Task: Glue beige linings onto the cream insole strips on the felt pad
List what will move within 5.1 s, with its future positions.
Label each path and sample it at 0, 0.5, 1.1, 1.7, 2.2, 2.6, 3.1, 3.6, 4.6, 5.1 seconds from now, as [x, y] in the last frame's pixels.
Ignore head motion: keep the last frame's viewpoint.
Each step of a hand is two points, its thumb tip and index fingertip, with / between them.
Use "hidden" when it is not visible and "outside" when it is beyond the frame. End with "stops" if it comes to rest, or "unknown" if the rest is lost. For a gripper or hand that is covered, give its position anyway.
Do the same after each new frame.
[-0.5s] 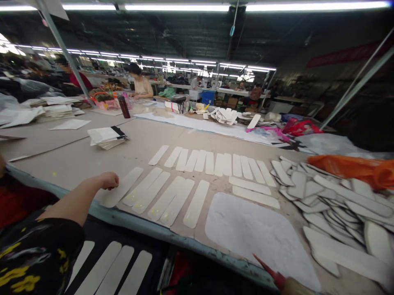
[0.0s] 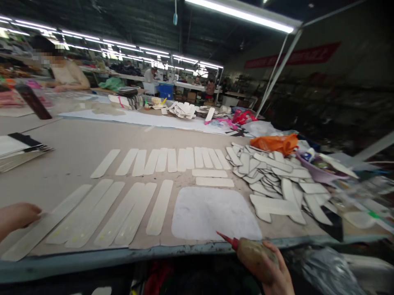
glue bottle with red nozzle: [254, 256] [279, 253] [306, 261] [309, 261] [307, 262] [312, 265] [276, 254] [241, 239] [261, 239] [266, 238]
cream insole strip: [275, 206] [275, 206] [275, 206] [278, 205] [277, 209] [267, 201] [234, 219] stops
right hand: [266, 256]/[266, 243] [298, 255]/[290, 244] [333, 270]/[321, 257] [330, 268]/[322, 257] [330, 268]/[319, 256] [334, 271]/[323, 259] [288, 255]/[286, 246] [245, 242]/[248, 232] [265, 241]/[269, 234] [268, 239]/[273, 233]

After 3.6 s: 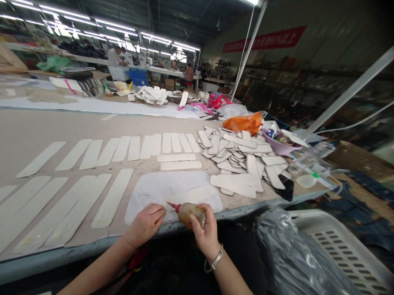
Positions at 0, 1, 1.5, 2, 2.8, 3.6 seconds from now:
glue bottle with red nozzle: [190, 216] [212, 212] [219, 209] [203, 218] [231, 208] [189, 218]
right hand: [194, 217]/[198, 207] [216, 213]/[220, 206] [220, 210]/[225, 204] [207, 220]/[211, 211] [233, 207]/[239, 203] [192, 218]/[196, 209]

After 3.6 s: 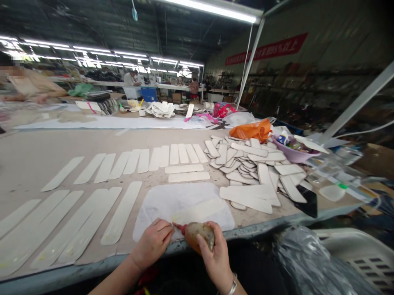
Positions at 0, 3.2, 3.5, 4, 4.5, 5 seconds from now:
glue bottle with red nozzle: [198, 236] [243, 226] [251, 231] [261, 242] [228, 239] [196, 227]
cream insole strip: [198, 211] [153, 140] stops
cream insole strip: [246, 197] [246, 197] [246, 197] [234, 200] [202, 212] [201, 210]
left hand: [171, 231]/[175, 232] [206, 168]/[206, 168] [225, 195]/[225, 196] [210, 201]/[210, 202] [172, 230]/[177, 225] [171, 231]/[178, 226]
right hand: [201, 236]/[205, 225] [257, 224]/[252, 221] [269, 231]/[263, 225] [281, 245]/[275, 236] [235, 240]/[238, 230] [199, 231]/[204, 220]

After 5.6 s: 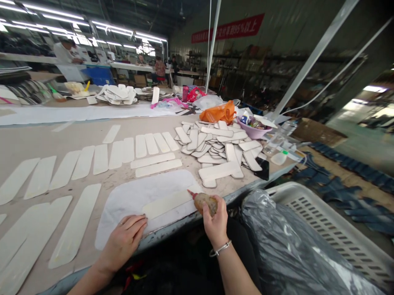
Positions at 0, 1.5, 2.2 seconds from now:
glue bottle with red nozzle: [205, 204] [205, 216] [184, 218]
right hand: [206, 204]/[211, 198] [208, 216]/[212, 209] [189, 220]/[192, 210]

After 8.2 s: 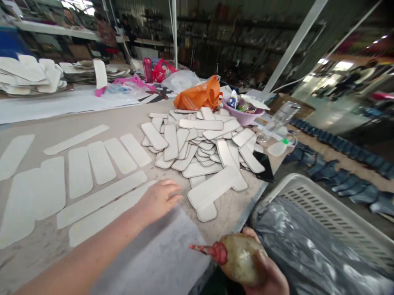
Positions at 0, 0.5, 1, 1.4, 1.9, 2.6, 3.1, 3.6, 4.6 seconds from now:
glue bottle with red nozzle: [239, 257] [258, 269] [262, 286] outside outside [200, 291] outside outside outside
cream insole strip: [214, 188] [220, 185] [192, 245] outside outside outside outside outside outside
left hand: [180, 195]/[182, 190] [197, 198]/[198, 205] [141, 283]/[146, 271] outside outside outside outside outside outside
right hand: [260, 254]/[245, 234] [280, 264]/[264, 241] [286, 279]/[267, 252] outside/[229, 286] outside [203, 294]/[209, 270] outside outside/[213, 283] outside/[220, 281]

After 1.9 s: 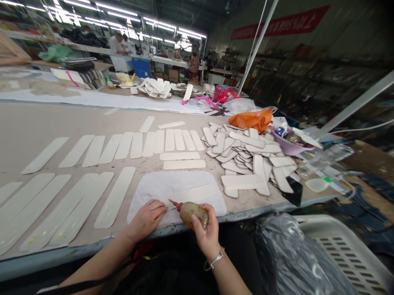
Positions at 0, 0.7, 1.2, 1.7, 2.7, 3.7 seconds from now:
glue bottle with red nozzle: [192, 215] [222, 205] [198, 219] [222, 211] [226, 215] [232, 216]
right hand: [196, 217]/[201, 207] [224, 206]/[229, 201] [202, 221]/[207, 212] [223, 212]/[230, 206] [228, 214]/[233, 209] [234, 216]/[240, 211]

